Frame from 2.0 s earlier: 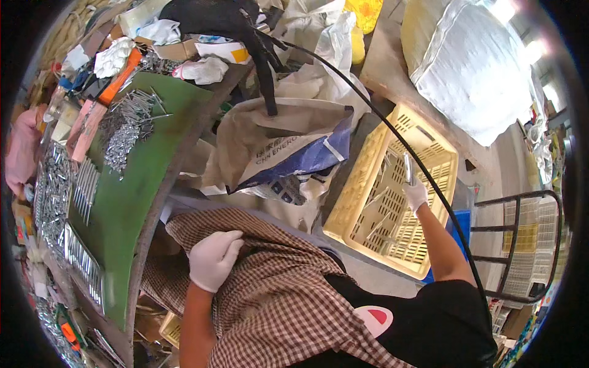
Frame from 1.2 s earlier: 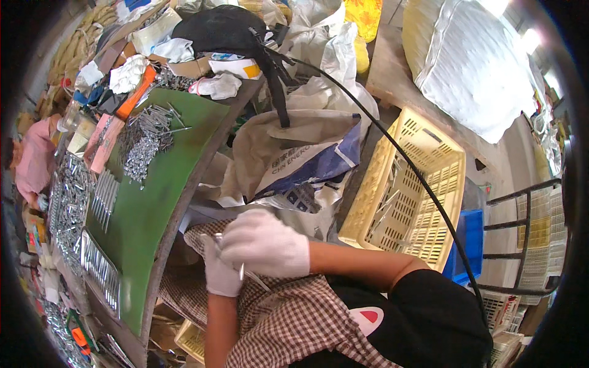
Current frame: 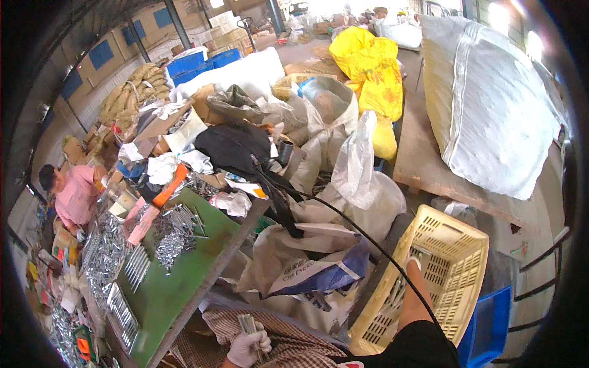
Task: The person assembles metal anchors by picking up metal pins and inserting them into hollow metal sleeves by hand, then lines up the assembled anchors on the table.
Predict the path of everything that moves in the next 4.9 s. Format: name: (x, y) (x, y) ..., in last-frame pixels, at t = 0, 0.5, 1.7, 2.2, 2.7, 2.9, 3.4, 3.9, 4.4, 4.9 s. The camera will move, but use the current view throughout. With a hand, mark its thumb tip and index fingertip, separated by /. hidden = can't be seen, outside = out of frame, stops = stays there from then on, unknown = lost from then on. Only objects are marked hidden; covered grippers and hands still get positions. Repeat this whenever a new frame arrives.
bundle of metal sleeves: (252, 335) (254, 337) (227, 341) (227, 337) (226, 341) (225, 347) (191, 330) (155, 292) (149, 336) (157, 335)
left hand: (258, 336)/(259, 327) (260, 337)/(264, 328) (226, 337)/(225, 317) (220, 337)/(225, 325) (236, 335)/(241, 324) (220, 337)/(229, 326) (205, 336)/(195, 315) (177, 296)/(157, 286) (152, 343)/(146, 336) (166, 340)/(148, 338)
right hand: (402, 262)/(407, 265) (417, 283)/(419, 279) (272, 321)/(272, 312) (231, 333)/(232, 324) (231, 362)/(223, 363) (222, 348)/(216, 348) (193, 341)/(173, 318) (144, 296)/(134, 289) (107, 309)/(103, 302) (124, 298)/(122, 294)

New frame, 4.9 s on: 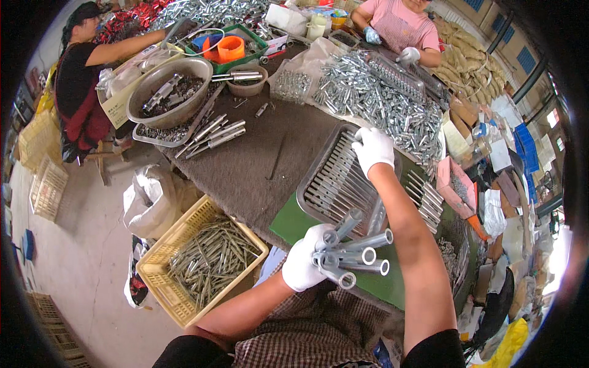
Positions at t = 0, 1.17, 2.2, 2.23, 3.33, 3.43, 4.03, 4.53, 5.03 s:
bundle of metal sleeves: (348, 252) (349, 263) (348, 267) (349, 266) (327, 245) (330, 244) (329, 249) (327, 253) (333, 257)
metal anchor pin: (352, 137) (373, 230) hidden hidden hidden hidden hidden hidden hidden
metal anchor pin: hidden (371, 152) (360, 145) (360, 144) (420, 185) (428, 192) (418, 250) (398, 246) hidden
left hand: (340, 265)/(333, 231) (339, 267)/(338, 236) (334, 269)/(336, 241) (335, 268)/(337, 240) (328, 244)/(326, 230) (332, 250)/(331, 232) (333, 262)/(330, 235) (335, 265)/(327, 237) (333, 267)/(325, 235)
right hand: (356, 145)/(360, 140) (370, 238)/(368, 216) (361, 148)/(364, 140) (360, 148)/(363, 140) (432, 174)/(421, 157) (440, 180)/(431, 160) (394, 245)/(405, 220) (387, 247)/(393, 228) (350, 189)/(349, 180)

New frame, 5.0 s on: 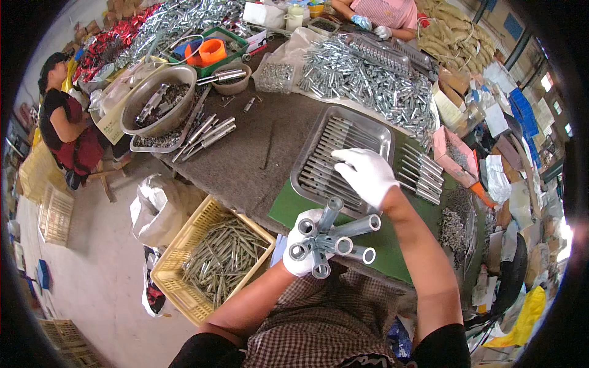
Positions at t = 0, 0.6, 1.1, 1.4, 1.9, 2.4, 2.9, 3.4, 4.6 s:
bundle of metal sleeves: (331, 238) (335, 221) (335, 222) (339, 227) (343, 230) (328, 231) (324, 208) (317, 206) (281, 222)
metal anchor pin: hidden (328, 160) (390, 216) (375, 235) (372, 234) hidden hidden hidden hidden
metal anchor pin: hidden hidden hidden hidden hidden hidden (328, 162) (397, 195) hidden
left hand: (333, 248)/(321, 217) (334, 237)/(323, 209) (339, 238)/(324, 209) (338, 239)/(326, 211) (342, 240)/(331, 212) (335, 240)/(319, 215) (336, 227)/(324, 207) (330, 227)/(316, 203) (318, 226)/(305, 214)
right hand: (337, 168)/(335, 159) (331, 160)/(332, 150) (387, 223)/(386, 191) (371, 235)/(373, 216) (369, 242)/(369, 226) (330, 177)/(331, 159) (330, 166)/(330, 152) (391, 207)/(417, 145) (323, 180)/(322, 168)

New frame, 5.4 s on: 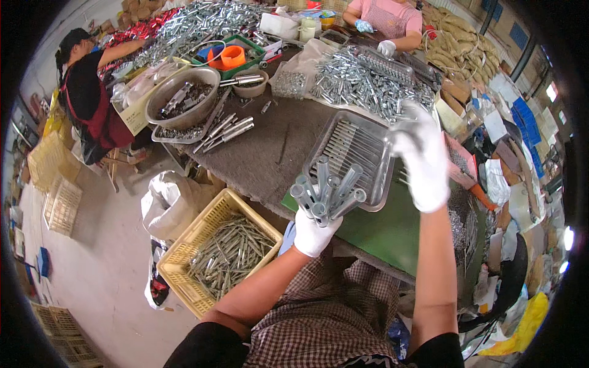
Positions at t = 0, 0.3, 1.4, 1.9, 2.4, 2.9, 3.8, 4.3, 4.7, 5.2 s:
bundle of metal sleeves: (326, 194) (336, 195) (358, 223) (362, 222) (334, 203) (334, 193) (354, 199) (356, 202) (362, 204) (365, 206)
metal anchor pin: (403, 138) (409, 176) (369, 206) (366, 201) hidden hidden hidden hidden hidden hidden
metal anchor pin: hidden hidden hidden hidden hidden hidden (392, 163) (377, 177) (381, 173) hidden
left hand: (339, 214)/(329, 193) (341, 215)/(332, 193) (354, 226)/(347, 200) (356, 224)/(348, 197) (346, 223)/(332, 198) (342, 213)/(329, 189) (361, 215)/(342, 188) (361, 217)/(343, 191) (359, 220)/(347, 193) (360, 222)/(344, 196)
right hand: (398, 140)/(404, 108) (405, 186)/(422, 137) (363, 214)/(368, 194) (365, 207)/(358, 186) (341, 175)/(342, 171) (338, 170)/(336, 159) (384, 179)/(390, 123) (372, 191)/(366, 155) (376, 189)/(371, 154) (398, 171)/(389, 149)

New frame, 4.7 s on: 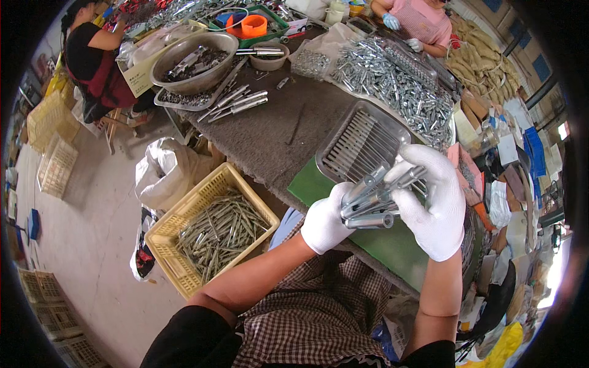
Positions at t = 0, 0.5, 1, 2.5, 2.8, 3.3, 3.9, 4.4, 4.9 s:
bundle of metal sleeves: (368, 201) (370, 204) (337, 196) (356, 191) (355, 191) (365, 187) (441, 248) (432, 263) (431, 212)
metal anchor pin: hidden hidden hidden (405, 193) (386, 198) hidden hidden hidden hidden
left hand: (363, 218)/(354, 188) (363, 220)/(351, 191) (343, 218)/(339, 194) (359, 206)/(344, 178) (363, 207)/(346, 180) (359, 209)/(347, 179) (412, 267)/(428, 231) (417, 264)/(437, 244) (419, 217)/(427, 210)
right hand: (396, 193)/(399, 156) (421, 178)/(415, 153) (343, 176)/(345, 170) (393, 209)/(408, 151) (383, 209)/(380, 173) (409, 225)/(436, 178) (423, 247)/(472, 228) (413, 270)/(464, 234) (428, 223)/(438, 214)

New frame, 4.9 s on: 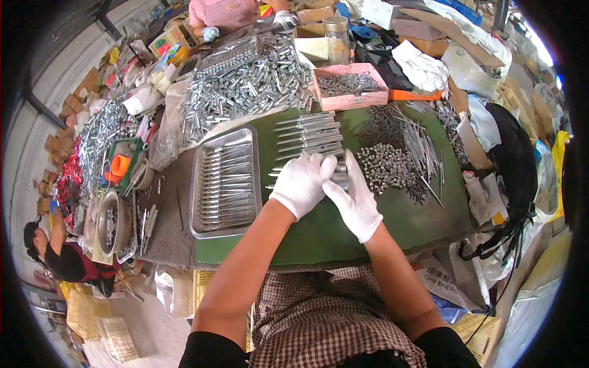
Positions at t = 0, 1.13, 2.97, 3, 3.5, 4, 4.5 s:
bundle of metal sleeves: (320, 172) (325, 185) (343, 211) stops
small bunch of metal sleeves: hidden hidden (399, 366) (399, 366) (405, 361) (408, 337) (406, 319)
left hand: (325, 180)/(325, 167) (333, 200)/(337, 150) (348, 297)/(362, 287) (346, 297)/(359, 288) (346, 299)/(358, 292) (403, 339)/(419, 340) (406, 315)/(410, 306)
right hand: (324, 185)/(345, 156) (334, 206)/(351, 180) outside outside (415, 359)/(411, 360) (406, 349)/(402, 338) (403, 342)/(417, 322)

